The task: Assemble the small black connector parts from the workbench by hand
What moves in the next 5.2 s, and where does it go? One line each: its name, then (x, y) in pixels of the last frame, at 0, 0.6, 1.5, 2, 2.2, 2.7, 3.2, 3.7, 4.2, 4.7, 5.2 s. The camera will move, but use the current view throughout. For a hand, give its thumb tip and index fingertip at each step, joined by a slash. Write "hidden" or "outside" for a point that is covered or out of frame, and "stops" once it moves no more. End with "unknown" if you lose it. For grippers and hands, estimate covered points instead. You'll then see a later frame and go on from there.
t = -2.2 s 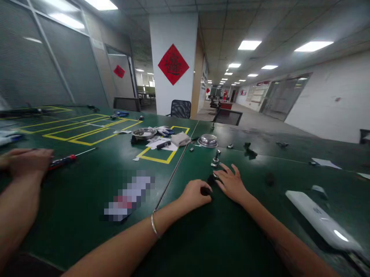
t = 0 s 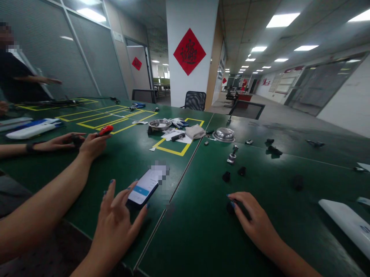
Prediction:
small black connector housing: (231, 208) (233, 207) (234, 202) (233, 203) (222, 188) (214, 168) (214, 168) (212, 165) (214, 168) stops
left hand: (142, 205)/(137, 185) (163, 219)/(163, 195) (238, 210)/(233, 175) (236, 210)/(235, 178) (225, 193)/(225, 168) (219, 169)/(209, 148) (214, 162)/(215, 166) (214, 166)/(217, 161) (215, 171)/(217, 166) (217, 170)/(219, 160) (229, 175)/(228, 184)
right hand: (237, 207)/(230, 198) (238, 207)/(230, 198) (250, 199)/(245, 187) (249, 201)/(243, 193) (259, 190)/(256, 182) (238, 171)/(234, 165) (246, 174)/(239, 165) (244, 176)/(237, 164) (236, 177)/(232, 164) (248, 177)/(234, 165) (235, 176)/(234, 161)

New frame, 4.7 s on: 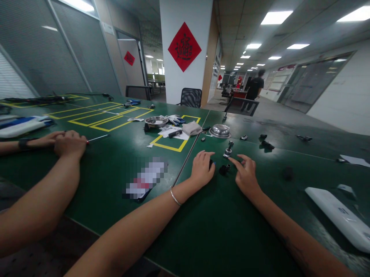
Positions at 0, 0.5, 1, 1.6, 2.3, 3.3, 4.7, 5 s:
small black connector housing: (211, 162) (209, 162) (209, 162) (211, 164) (229, 189) (229, 187) hidden (179, 142)
left hand: (213, 164)/(215, 154) (225, 167)/(223, 176) (225, 169)/(222, 178) (211, 167)/(213, 159) (234, 197)/(230, 191) (231, 193)/(230, 191) (182, 139)/(179, 136) (180, 138)/(178, 135)
right hand: (242, 170)/(229, 158) (230, 168)/(229, 154) (229, 172)/(227, 158) (234, 171)/(227, 163) (240, 190)/(233, 184) (236, 190)/(233, 179) (249, 200)/(240, 184) (250, 200)/(241, 184)

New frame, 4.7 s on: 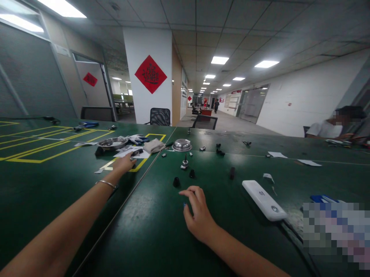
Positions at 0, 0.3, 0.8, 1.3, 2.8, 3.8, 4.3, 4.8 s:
small black connector housing: (176, 182) (176, 182) (176, 182) (177, 182) (171, 205) (168, 200) stops
left hand: (138, 161)/(136, 158) (135, 160)/(134, 158) (142, 160)/(130, 148) (178, 183)/(183, 180) (177, 212)/(171, 180) (175, 204)/(172, 178) (174, 205)/(175, 180) (174, 205)/(174, 184)
right hand: (189, 208)/(179, 194) (190, 207)/(180, 194) (192, 203)/(184, 189) (190, 174)/(185, 164) (184, 188)/(179, 185) (176, 201)/(167, 197) (174, 199)/(170, 195) (174, 200)/(165, 196)

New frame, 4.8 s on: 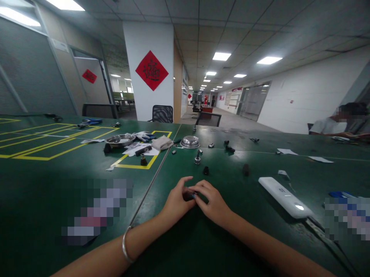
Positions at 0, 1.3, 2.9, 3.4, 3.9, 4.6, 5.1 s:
small black connector housing: (188, 195) (190, 195) (137, 167) (136, 165) stops
left hand: (196, 201)/(193, 179) (198, 202)/(195, 178) (141, 161)/(135, 155) (178, 156)/(176, 146) (180, 153)/(178, 149) (204, 168)/(205, 164) (212, 169)/(209, 160)
right hand: (196, 196)/(187, 192) (195, 194)/(193, 195) (209, 188)/(203, 177) (225, 177)/(222, 167) (224, 176)/(221, 166) (213, 179)/(209, 165) (233, 164)/(229, 155)

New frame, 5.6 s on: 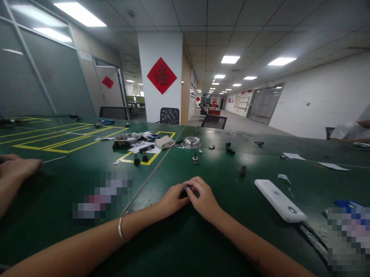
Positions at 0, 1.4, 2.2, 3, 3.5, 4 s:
small black connector housing: (185, 192) (184, 192) (184, 192) (184, 192) (184, 178) (140, 161)
left hand: (191, 198)/(194, 194) (190, 198)/(187, 172) (190, 199)/(189, 174) (190, 198)/(189, 175) (187, 183)/(190, 178) (142, 162)/(141, 161)
right hand: (191, 188)/(184, 184) (191, 194)/(185, 191) (190, 193)/(187, 191) (190, 192)/(189, 191) (203, 180)/(201, 171) (200, 184)/(195, 173)

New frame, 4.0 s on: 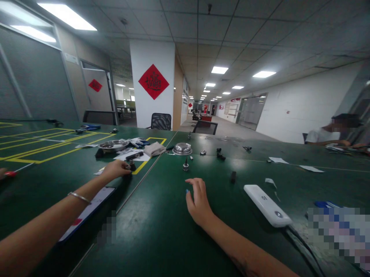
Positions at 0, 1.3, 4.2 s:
small black connector housing: (127, 170) hidden (183, 197)
left hand: (130, 171)/(128, 170) (129, 164)/(127, 160) (153, 161)/(152, 161)
right hand: (191, 193)/(185, 182) (191, 199)/(180, 197) (183, 207)/(175, 209)

